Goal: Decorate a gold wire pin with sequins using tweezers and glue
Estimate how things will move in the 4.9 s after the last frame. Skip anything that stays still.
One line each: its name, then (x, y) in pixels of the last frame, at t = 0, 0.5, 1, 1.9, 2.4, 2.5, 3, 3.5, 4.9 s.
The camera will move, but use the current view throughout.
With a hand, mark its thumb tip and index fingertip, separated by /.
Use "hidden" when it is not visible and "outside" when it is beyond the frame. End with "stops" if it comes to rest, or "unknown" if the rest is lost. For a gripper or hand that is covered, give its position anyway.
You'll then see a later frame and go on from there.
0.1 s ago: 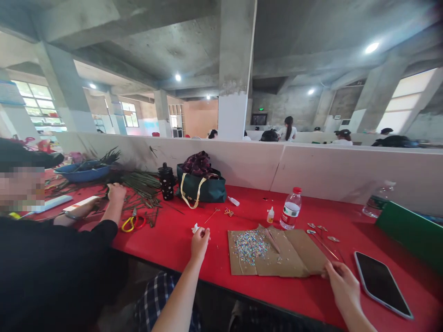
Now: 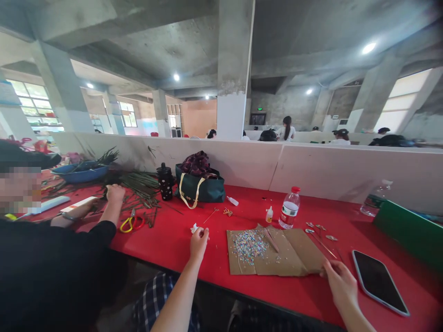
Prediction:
gold wire pin with ornamental head: (213, 213) (213, 213) (213, 213) (217, 208) (218, 209) (221, 210) (229, 205) (230, 205) (254, 210)
left hand: (208, 229)/(207, 229) (208, 228)/(207, 229) (208, 228)/(207, 229) (213, 219)/(213, 216) (215, 215)/(211, 212) (216, 215)/(211, 213) (223, 212)/(221, 212) (234, 214)/(237, 212) (254, 219)/(257, 217)
right hand: (322, 259)/(325, 264) (321, 258)/(324, 264) (322, 257)/(323, 263) (302, 242)/(307, 250) (280, 222)/(282, 229) (280, 223)/(281, 231) (279, 228)/(282, 235) (278, 230)/(281, 238) (273, 234)/(265, 236)

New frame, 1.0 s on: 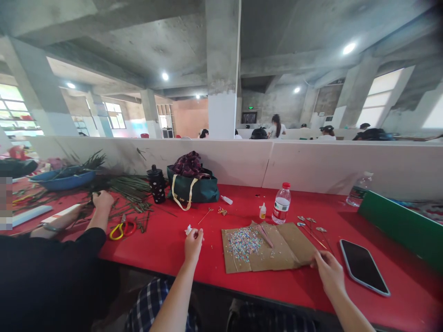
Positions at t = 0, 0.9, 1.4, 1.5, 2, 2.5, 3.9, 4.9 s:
gold wire pin with ornamental head: (206, 214) (211, 209) (213, 210) (215, 211) (223, 205) (224, 205) (248, 208) (259, 222)
left hand: (202, 229)/(202, 230) (207, 220)/(207, 217) (210, 216)/(205, 213) (210, 216)/(206, 214) (217, 212)/(216, 212) (229, 214)/(231, 212) (247, 218)/(251, 215) (242, 221)/(242, 222)
right hand: (313, 249)/(315, 255) (294, 236)/(299, 244) (272, 219)/(275, 225) (272, 220)/(274, 227) (272, 224)/(275, 231) (272, 226)/(275, 234) (267, 230)/(259, 233) (278, 227)/(273, 229)

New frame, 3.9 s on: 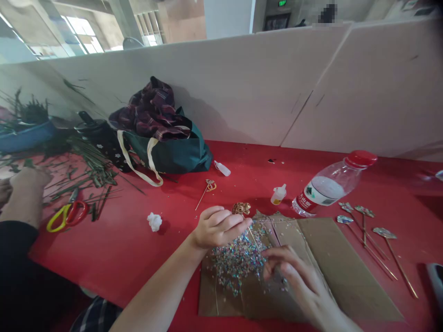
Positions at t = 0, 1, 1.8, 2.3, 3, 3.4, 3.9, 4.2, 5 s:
gold wire pin with ornamental head: (244, 217) (265, 229) (253, 242) (253, 240) (255, 236) stops
left hand: (243, 223)/(251, 223) (234, 217)/(234, 216) (240, 237)/(243, 235) (238, 219)/(248, 219) (253, 227)/(252, 231) (250, 217)/(250, 225) (251, 218)/(250, 226) (254, 229)/(252, 233) (256, 226)/(254, 233)
right hand: (280, 262)/(262, 256) (301, 240)/(290, 237) (284, 250)/(273, 248) (283, 247)/(272, 245) (287, 246)/(276, 240) stops

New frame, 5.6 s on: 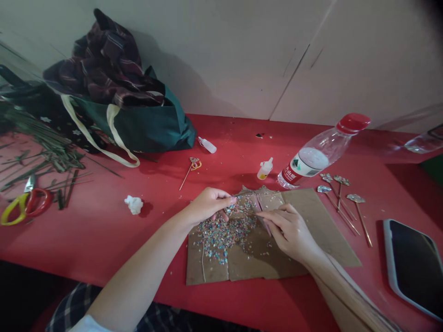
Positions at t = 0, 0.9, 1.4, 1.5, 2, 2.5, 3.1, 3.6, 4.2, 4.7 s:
gold wire pin with ornamental head: (239, 213) (239, 214) (241, 214) (241, 213) (244, 209) (247, 204) (247, 196) (246, 200) (245, 194) (248, 195)
left hand: (237, 201)/(235, 207) (235, 199)/(234, 205) (233, 198)/(237, 202) (233, 199)/(238, 205) (237, 205)/(236, 206) (234, 205)/(235, 204) (236, 207)/(240, 193) (235, 193)/(234, 195) (233, 186)/(233, 198) (235, 191)/(230, 205)
right hand: (267, 219)/(256, 215) (268, 220)/(257, 216) (273, 219)/(262, 217) (273, 220)/(262, 217) (271, 216)/(260, 215) (272, 212)/(262, 211) (270, 210)/(263, 209) (267, 213)/(261, 213) (271, 210)/(265, 211) (273, 213)/(266, 212)

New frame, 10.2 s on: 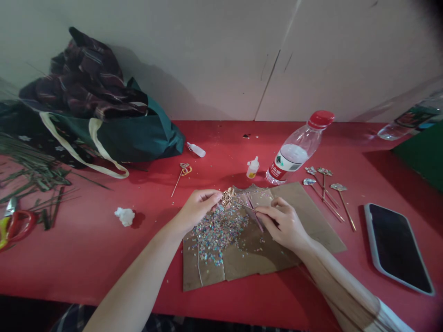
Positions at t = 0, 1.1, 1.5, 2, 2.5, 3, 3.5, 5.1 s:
gold wire pin with ornamental head: (233, 199) (233, 199) (233, 199) (233, 199) (233, 198) (233, 199) (234, 199) (270, 200)
right hand: (259, 213)/(253, 212) (259, 213)/(254, 212) (258, 213)/(254, 212) (258, 213)/(254, 212) (258, 213)/(254, 212) (258, 214)/(254, 213) (260, 213)/(255, 212) (290, 229)/(279, 220)

